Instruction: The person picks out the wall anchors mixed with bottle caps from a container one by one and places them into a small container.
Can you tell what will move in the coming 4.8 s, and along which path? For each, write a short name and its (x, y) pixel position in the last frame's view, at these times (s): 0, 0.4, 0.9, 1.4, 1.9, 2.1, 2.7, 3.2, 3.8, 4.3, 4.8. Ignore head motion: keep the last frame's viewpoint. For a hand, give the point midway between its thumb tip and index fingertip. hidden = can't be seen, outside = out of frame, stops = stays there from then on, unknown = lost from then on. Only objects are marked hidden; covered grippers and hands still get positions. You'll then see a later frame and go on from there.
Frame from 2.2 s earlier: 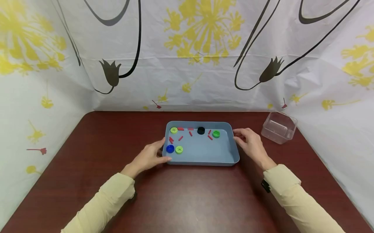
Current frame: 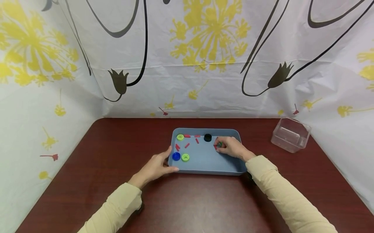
red wall anchor: (216, 147) (215, 145) (235, 132) (281, 130) (284, 133) (288, 134) (286, 132) stops
right hand: (219, 149) (218, 147) (238, 132) (284, 130) (288, 134) (288, 134) (275, 129) (235, 129) (222, 137) (221, 139) (219, 140)

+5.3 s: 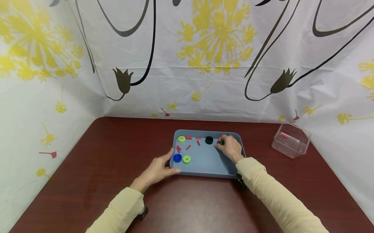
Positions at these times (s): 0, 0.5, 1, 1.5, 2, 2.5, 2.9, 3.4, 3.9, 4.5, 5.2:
red wall anchor: (218, 142) (220, 140) (225, 134) (250, 130) (280, 131) (287, 136) (288, 138) (282, 147) stops
right hand: (221, 144) (221, 142) (227, 136) (252, 130) (282, 131) (291, 137) (291, 140) (288, 135) (250, 119) (210, 133) (203, 143)

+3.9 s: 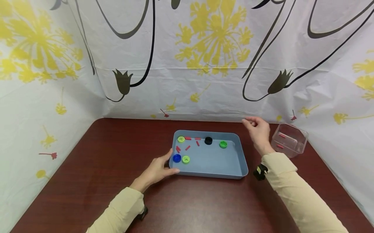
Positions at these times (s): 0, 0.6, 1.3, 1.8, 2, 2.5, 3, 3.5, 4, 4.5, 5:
red wall anchor: (198, 144) (198, 144) (198, 144) (198, 144) (198, 143) (198, 143) (198, 142) (207, 135) (227, 128) (265, 128) (275, 131)
right hand: (248, 119) (209, 134) (202, 143) (201, 143) (200, 144) (200, 144) (201, 144) (209, 137) (230, 129) (268, 128) (279, 132)

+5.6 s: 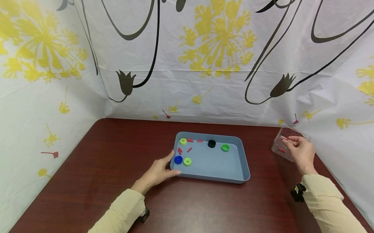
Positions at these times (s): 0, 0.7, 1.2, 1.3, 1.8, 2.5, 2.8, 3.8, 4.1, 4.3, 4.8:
red wall anchor: (286, 138) (287, 144) (287, 144) (287, 144) (287, 144) (287, 148) stops
right hand: (290, 140) (290, 144) (289, 145) (289, 145) (289, 145) (262, 130) (226, 129) (195, 147) (195, 149) stops

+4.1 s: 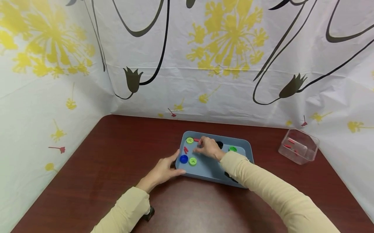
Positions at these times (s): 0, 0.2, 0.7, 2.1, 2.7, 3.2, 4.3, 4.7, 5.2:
red wall anchor: (195, 150) (196, 151) (195, 151) (199, 146) (214, 135) (235, 129) (293, 140) (294, 144) (296, 147)
right hand: (200, 149) (200, 150) (199, 151) (202, 149) (216, 139) (236, 131) (295, 142) (298, 146) (299, 149)

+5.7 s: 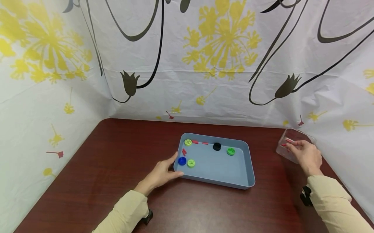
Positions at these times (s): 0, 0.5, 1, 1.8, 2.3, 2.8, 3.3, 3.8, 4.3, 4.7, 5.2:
right hand: (293, 144) (273, 137) (235, 131) (201, 140) (193, 146) (190, 149) (188, 150) (188, 151) (188, 151) (189, 152) (192, 152)

